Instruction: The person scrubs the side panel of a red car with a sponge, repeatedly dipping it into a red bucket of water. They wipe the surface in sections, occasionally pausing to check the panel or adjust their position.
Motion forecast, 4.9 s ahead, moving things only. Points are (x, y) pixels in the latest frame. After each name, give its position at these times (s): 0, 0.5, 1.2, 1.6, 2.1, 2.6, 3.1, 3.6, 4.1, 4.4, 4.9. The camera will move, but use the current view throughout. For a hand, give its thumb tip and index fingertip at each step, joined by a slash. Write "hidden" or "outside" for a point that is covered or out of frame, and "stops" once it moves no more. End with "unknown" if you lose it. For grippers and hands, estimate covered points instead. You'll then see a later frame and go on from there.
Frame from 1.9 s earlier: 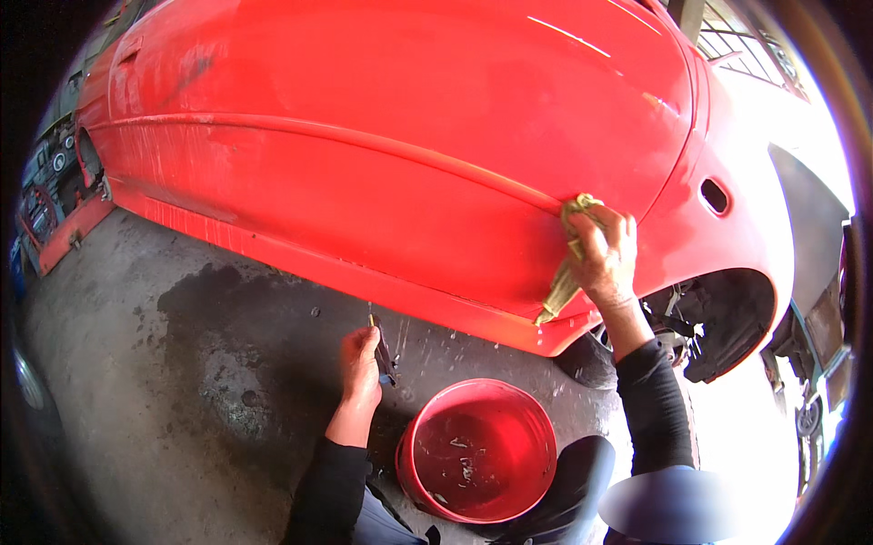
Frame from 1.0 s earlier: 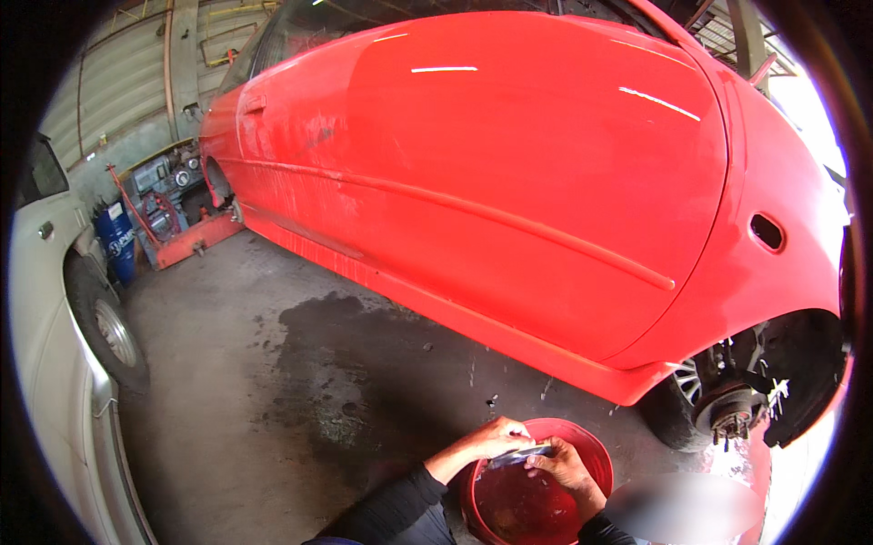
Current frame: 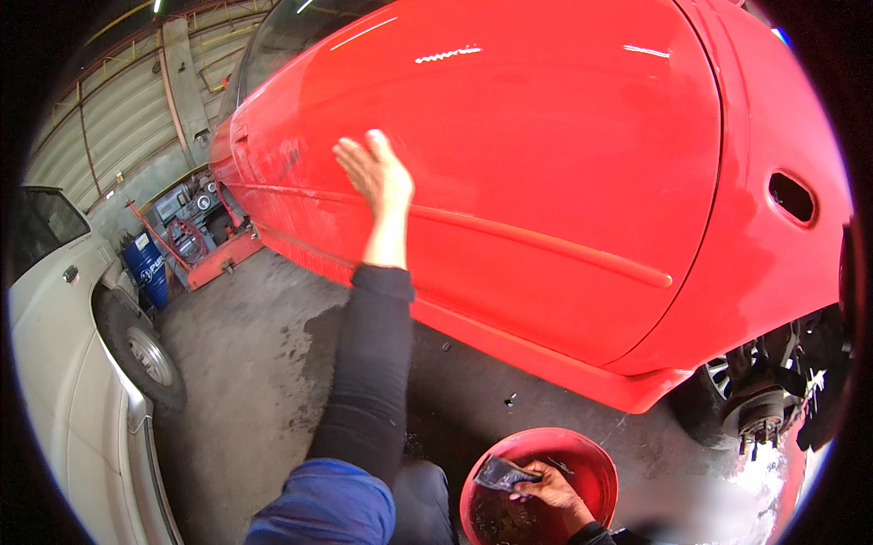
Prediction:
blue and black sanding sponge: (506, 476) (556, 431) (544, 402) (526, 284) (610, 221) (389, 155) (351, 156) (385, 130) (478, 102) (351, 136) (335, 110)
left hand: (373, 129)/(341, 140) (549, 233)/(492, 181) (530, 389)/(545, 374) (517, 373)/(528, 353) (557, 395)/(564, 381) (536, 371)/(538, 360) (528, 385)/(527, 371) (537, 406)/(539, 392) (527, 400)/(530, 389) (525, 396)/(526, 386) (528, 406)/(530, 393)
right hand: (515, 487)/(518, 478) (559, 454)/(560, 425) (537, 419)/(558, 396) (525, 324)/(534, 284) (620, 240)/(583, 212) (403, 172)/(387, 159) (349, 176)/(345, 169) (397, 151)/(378, 136) (482, 117)/(461, 96) (365, 150)/(352, 144) (338, 121)/(328, 116)

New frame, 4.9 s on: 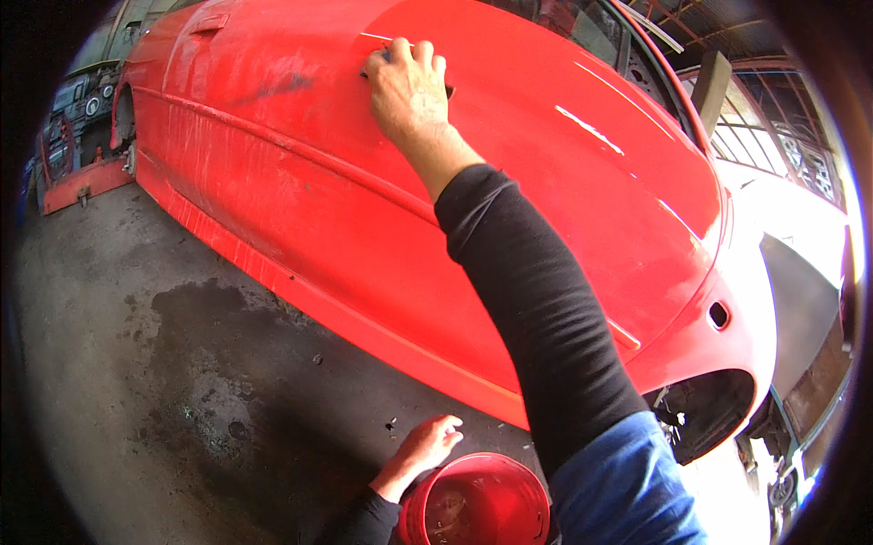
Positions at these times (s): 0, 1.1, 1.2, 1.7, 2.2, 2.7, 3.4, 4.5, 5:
blue and black sanding sponge: (396, 65) (383, 144) (356, 132) (396, 161) (616, 204) (634, 197) (634, 168) (640, 205) (472, 107)
left hand: (461, 435)/(458, 423) (468, 441)/(466, 428) (456, 431)/(454, 419) (470, 436)/(467, 422) (475, 440)/(473, 424) (465, 442)/(464, 427) (472, 450)/(472, 437) (459, 443)/(458, 430) (450, 442)/(448, 429)
right hand: (392, 79)/(380, 66) (381, 170)/(366, 153) (359, 156)/(347, 143) (400, 187)/(383, 167) (608, 211)/(611, 187) (632, 208)/(629, 189) (618, 175)/(621, 154) (612, 188)/(616, 171) (474, 134)/(459, 117)

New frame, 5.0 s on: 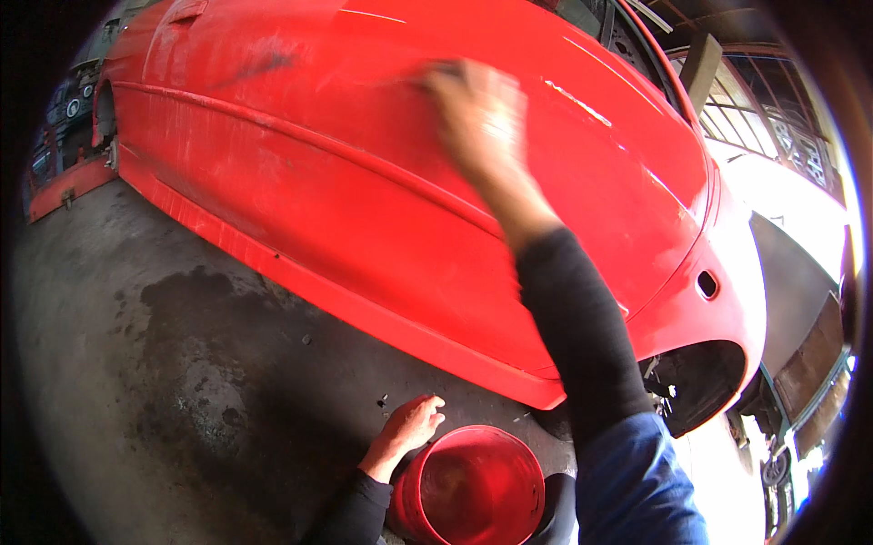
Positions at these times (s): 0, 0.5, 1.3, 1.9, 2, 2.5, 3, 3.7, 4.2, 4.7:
blue and black sanding sponge: (453, 78) (382, 86) (536, 158) (393, 106) (578, 136) (398, 62) (375, 24) (356, 64) (377, 119) (493, 191)
left hand: (442, 415)/(440, 403) (449, 417)/(446, 404) (446, 419)/(445, 405) (439, 408)/(436, 394) (451, 414)/(447, 400) (441, 411)/(437, 398) (453, 420)/(451, 408) (439, 415)/(437, 402) (454, 424)/(452, 410) (467, 421)/(465, 407)
right hand: (455, 104)/(440, 87) (374, 104)/(360, 89) (535, 180)/(515, 152) (393, 127)/(381, 121) (552, 146)/(544, 130) (396, 81)/(391, 77) (368, 39)/(366, 28) (355, 81)/(347, 70) (383, 144)/(364, 131) (505, 218)/(478, 193)

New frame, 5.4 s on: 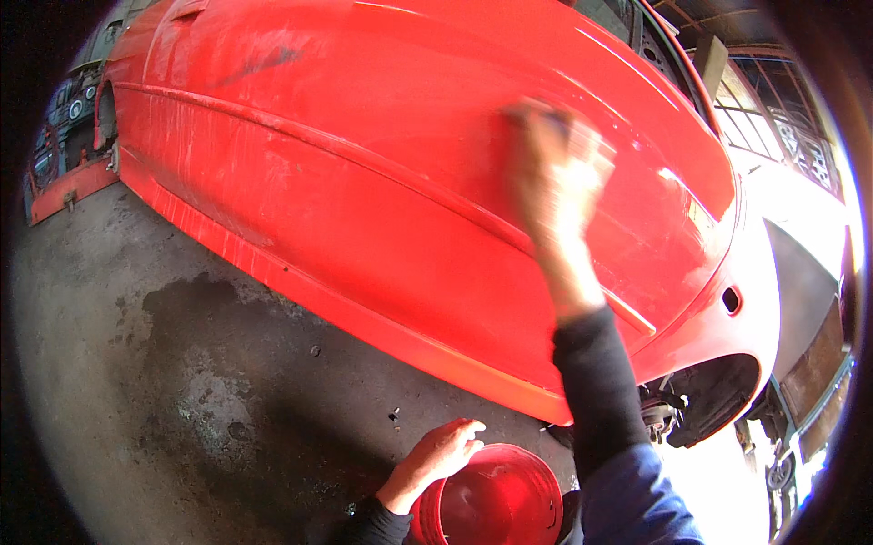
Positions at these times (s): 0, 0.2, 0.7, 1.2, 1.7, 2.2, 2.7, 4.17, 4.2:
blue and black sanding sponge: (546, 127) (385, 80) (481, 55) (665, 142) (669, 170) (587, 99) (411, 76) hidden hidden
left hand: (478, 443)/(478, 427) (460, 433)/(458, 418) (465, 440)/(465, 427) (474, 444)/(473, 429) (475, 444)/(474, 429) (464, 435)/(463, 420) (453, 431)/(449, 418) (433, 71)/(362, 55) (436, 65)/(363, 55)
right hand: (531, 149)/(527, 121) (376, 103)/(362, 90) (461, 78)/(461, 56) (647, 143)/(647, 130) (659, 166)/(661, 143) (564, 106)/(554, 88) (415, 98)/(398, 84) (441, 517)/(438, 512) (440, 517)/(437, 512)

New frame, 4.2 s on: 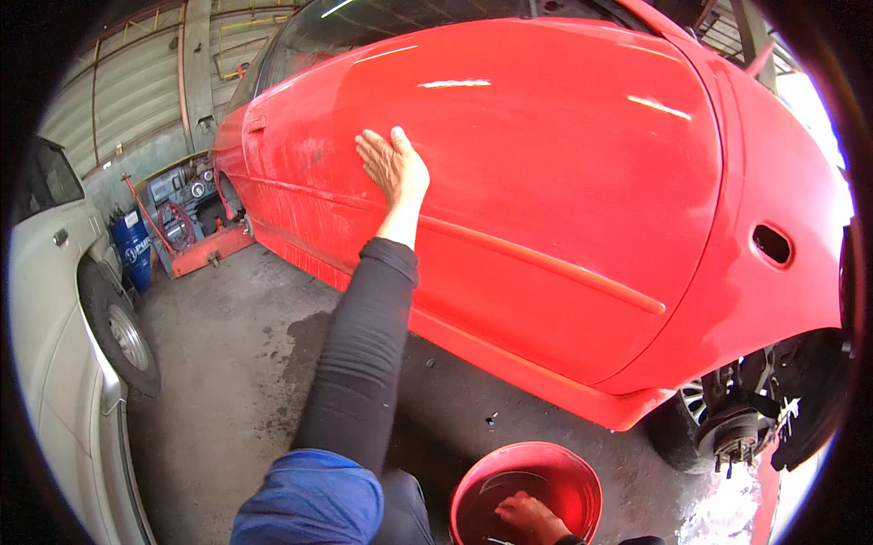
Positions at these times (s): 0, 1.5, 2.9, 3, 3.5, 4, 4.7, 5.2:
blue and black sanding sponge: hidden hidden (550, 246) (557, 194) (463, 165) (468, 153) (482, 124) (467, 87)
left hand: (398, 125)/(363, 133) (637, 276)/(622, 204) (494, 436)/(493, 422) (510, 439)/(509, 423) (535, 442)/(536, 424) (530, 443)/(533, 425) (529, 434)/(529, 416) (524, 430)/(525, 411)
right hand: (498, 510)/(500, 507) (496, 495)/(500, 491) (567, 265)/(557, 235) (585, 212)/(555, 184) (468, 196)/(452, 175) (478, 182)/(455, 157) (504, 148)/(479, 131) (470, 103)/(456, 96)

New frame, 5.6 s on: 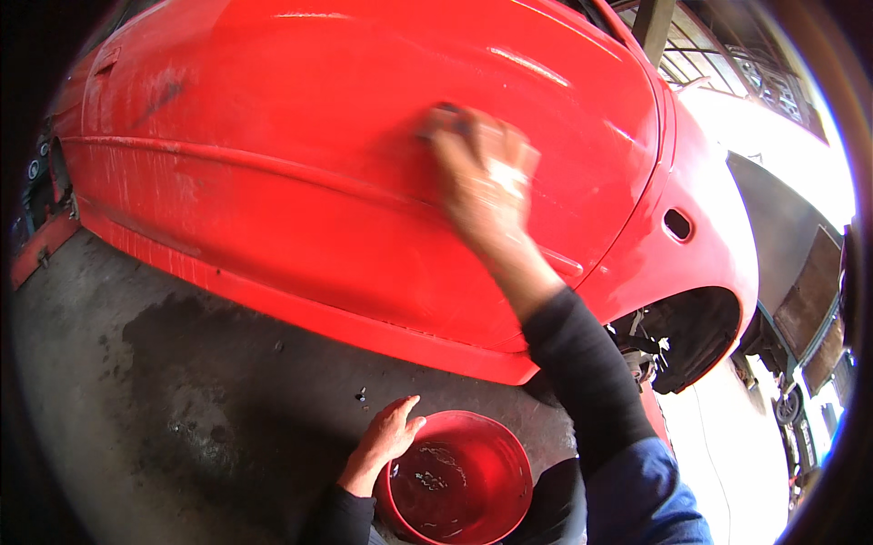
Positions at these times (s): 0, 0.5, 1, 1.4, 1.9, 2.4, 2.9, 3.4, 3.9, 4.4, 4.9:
blue and black sanding sponge: (456, 125) (478, 199) (580, 160) (500, 114) (454, 62) (420, 32) (339, 89) (380, 158) (543, 128) (615, 121) (450, 293)
left hand: (421, 418)/(413, 396) (423, 415)/(417, 390) (422, 413)/(414, 387) (411, 409)/(400, 387) (412, 406)/(400, 384) (412, 405)/(400, 383) (401, 399)/(389, 379) (406, 397)/(394, 374) (402, 400)/(390, 377) (405, 403)/(394, 380) (407, 392)/(408, 373)
right hand: (457, 168)/(442, 135) (493, 236)/(471, 204) (577, 179)/(576, 146) (499, 145)/(478, 122) (463, 86)/(438, 73) (427, 46)/(413, 36) (321, 115)/(296, 97) (390, 196)/(370, 174) (529, 150)/(533, 111) (602, 129)/(607, 111) (437, 304)/(457, 256)

